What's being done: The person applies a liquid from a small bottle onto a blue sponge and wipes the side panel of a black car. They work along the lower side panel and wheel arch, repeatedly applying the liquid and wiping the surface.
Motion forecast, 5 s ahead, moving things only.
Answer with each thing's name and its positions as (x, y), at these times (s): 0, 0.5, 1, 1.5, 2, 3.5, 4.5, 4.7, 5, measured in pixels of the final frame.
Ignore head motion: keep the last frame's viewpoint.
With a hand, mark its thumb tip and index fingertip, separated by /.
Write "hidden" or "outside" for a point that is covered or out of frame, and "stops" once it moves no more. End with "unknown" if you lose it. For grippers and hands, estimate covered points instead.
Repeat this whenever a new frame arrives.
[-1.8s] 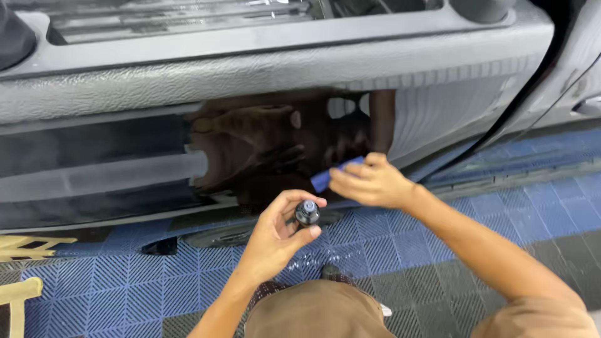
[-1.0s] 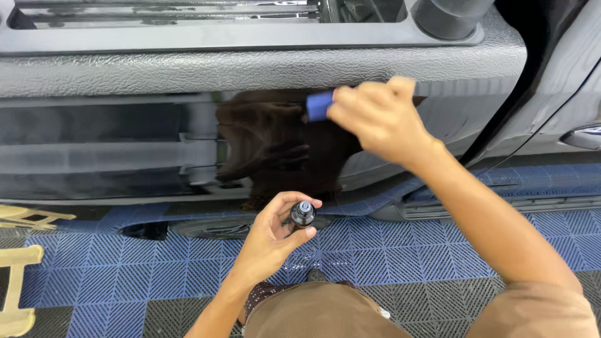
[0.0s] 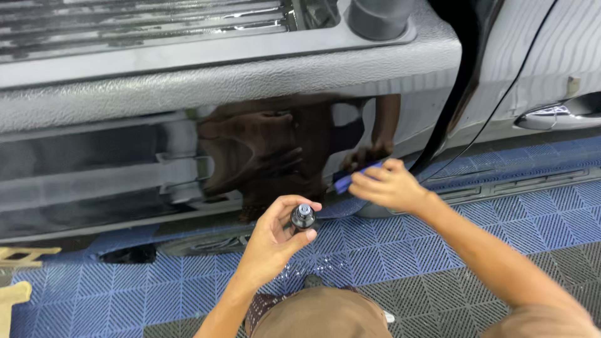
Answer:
small dark bottle: (302, 216) (318, 211) (343, 207) (325, 211) (283, 235) (295, 252) (294, 250) (289, 247) (301, 254)
blue applicator sponge: (359, 177) (374, 172) (418, 126) (442, 81) (254, 118) (403, 186) (349, 163) (402, 133) (269, 142)
left hand: (316, 235)/(312, 207) (331, 229)/(328, 200) (355, 227)/(354, 199) (338, 230)/(336, 202) (295, 258)/(296, 225) (301, 276)/(307, 243) (304, 275)/(309, 238) (300, 271)/(303, 238) (312, 278)/(315, 243)
right hand: (363, 191)/(351, 188) (375, 184)/(363, 178) (414, 143)/(415, 144) (446, 93)/(434, 89) (267, 137)/(253, 129) (395, 186)/(406, 183) (345, 169)/(349, 167) (388, 138)/(400, 131) (270, 150)/(270, 141)

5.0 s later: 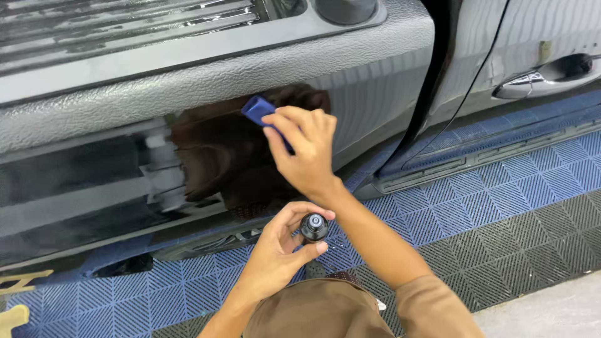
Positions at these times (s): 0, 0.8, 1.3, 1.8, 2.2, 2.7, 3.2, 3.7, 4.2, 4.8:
small dark bottle: (314, 227) (177, 254) outside outside outside outside outside outside outside outside
blue applicator sponge: (269, 122) (192, 115) outside outside outside outside (131, 165) outside outside outside
left hand: (327, 248)/(326, 215) (189, 273)/(185, 240) outside outside outside outside outside outside outside outside
right hand: (271, 131)/(271, 121) (198, 126)/(183, 125) outside outside outside outside (139, 177)/(124, 166) outside outside outside

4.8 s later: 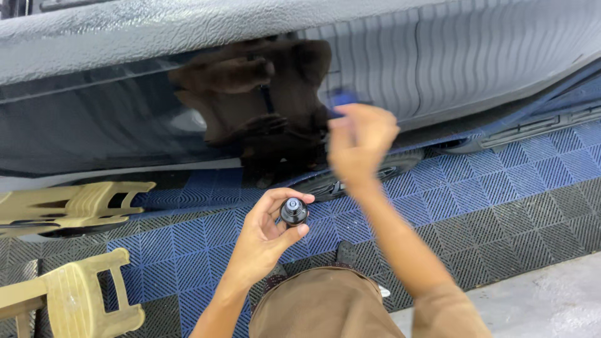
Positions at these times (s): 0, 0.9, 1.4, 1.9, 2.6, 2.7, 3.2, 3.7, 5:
small dark bottle: (293, 210) (297, 210) (302, 208) (328, 204) (238, 238) (224, 243) (185, 253) (167, 256) (117, 284)
blue applicator sponge: (345, 111) (422, 114) (307, 147) (490, 113) (230, 175) (214, 180) (160, 123) (103, 109) (134, 193)
left hand: (307, 230)/(302, 198) (312, 230)/(307, 197) (315, 229)/(311, 196) (341, 223)/(338, 192) (254, 253)/(247, 224) (238, 258)/(232, 229) (200, 263)/(191, 239) (182, 267)/(174, 242) (133, 294)/(123, 269)
right hand: (338, 124)/(342, 114) (414, 119)/(423, 116) (303, 154)/(306, 153) (476, 115)/(495, 109) (237, 186)/(222, 178) (223, 192)/(205, 183) (178, 133)/(159, 129) (128, 124)/(105, 121) (155, 201)/(136, 196)

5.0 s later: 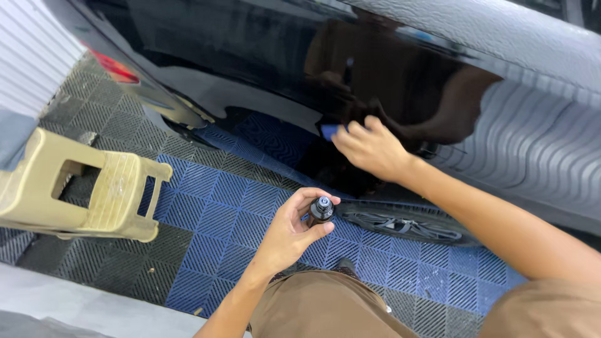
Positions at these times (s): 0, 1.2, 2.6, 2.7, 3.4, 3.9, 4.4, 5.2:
small dark bottle: (320, 209) (302, 209) (296, 212) (290, 215) (301, 200) (267, 184) (142, 145) (156, 124)
blue applicator sponge: (339, 133) hidden hidden hidden (389, 149) (298, 120) (167, 69) outside
left hand: (335, 228)/(331, 198) (319, 219)/(309, 195) (312, 222)/(303, 198) (306, 225)/(297, 201) (316, 214)/(308, 188) (280, 196)/(275, 173) (154, 158)/(153, 134) (161, 140)/(167, 115)
right hand: (351, 150)/(339, 137) (353, 156)/(353, 153) (360, 157)/(349, 151) (318, 141)/(316, 137) (412, 167)/(395, 159) (310, 140)/(301, 132) (175, 81)/(161, 68) (233, 20)/(220, 5)

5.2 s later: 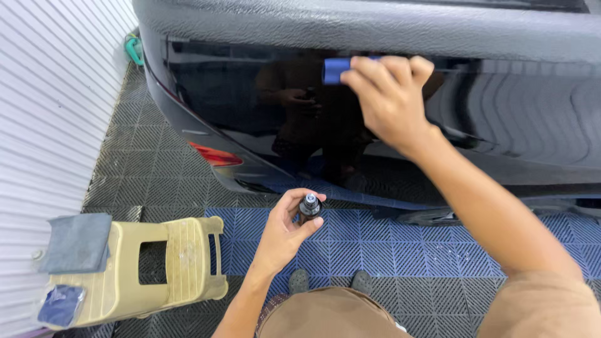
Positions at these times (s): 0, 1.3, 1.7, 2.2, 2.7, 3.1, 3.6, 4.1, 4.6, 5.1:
small dark bottle: (309, 207) (396, 208) (422, 211) (452, 216) (410, 216) (371, 228) (358, 232) (358, 232) (360, 239) (359, 242)
blue applicator sponge: (353, 70) (453, 128) (527, 77) (559, 114) (470, 199) (401, 237) (369, 242) (361, 240) stops
left hand: (321, 222)/(316, 196) (412, 224)/(406, 197) (437, 228)/(432, 202) (468, 233)/(459, 206) (423, 231)/(415, 204) (381, 240)/(381, 213) (358, 240)/(362, 222) (351, 234)/(359, 226) (354, 244)/(361, 234) (354, 245)/(362, 236)
right hand: (362, 94)/(351, 86) (456, 144)/(444, 135) (531, 97)/(519, 91) (563, 132)/(552, 128) (484, 197)/(469, 187) (414, 234)/(397, 223) (376, 242)/(372, 234) (367, 241)/(365, 234) stops

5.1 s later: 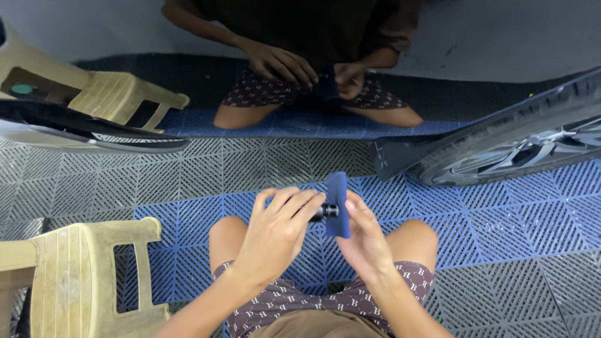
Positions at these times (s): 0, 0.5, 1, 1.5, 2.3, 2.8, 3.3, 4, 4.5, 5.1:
small dark bottle: (316, 212) (344, 205) (342, 186) (343, 181) (282, 193) (239, 198) (236, 203) (248, 195) (269, 194) (295, 192)
blue applicator sponge: (337, 205) (464, 144) outside outside outside outside (164, 85) (241, 76) (290, 130) (332, 48)
left hand: (305, 221)/(319, 195) (356, 220)/(351, 190) (353, 203)/(350, 174) (354, 199)/(352, 170) (296, 207)/(289, 181) (251, 210)/(244, 186) (249, 213)/(242, 190) (260, 208)/(253, 183) (280, 208)/(274, 183) (307, 207)/(302, 181)
right hand: (349, 203)/(339, 190) (470, 153)/(483, 133) outside outside outside unknown

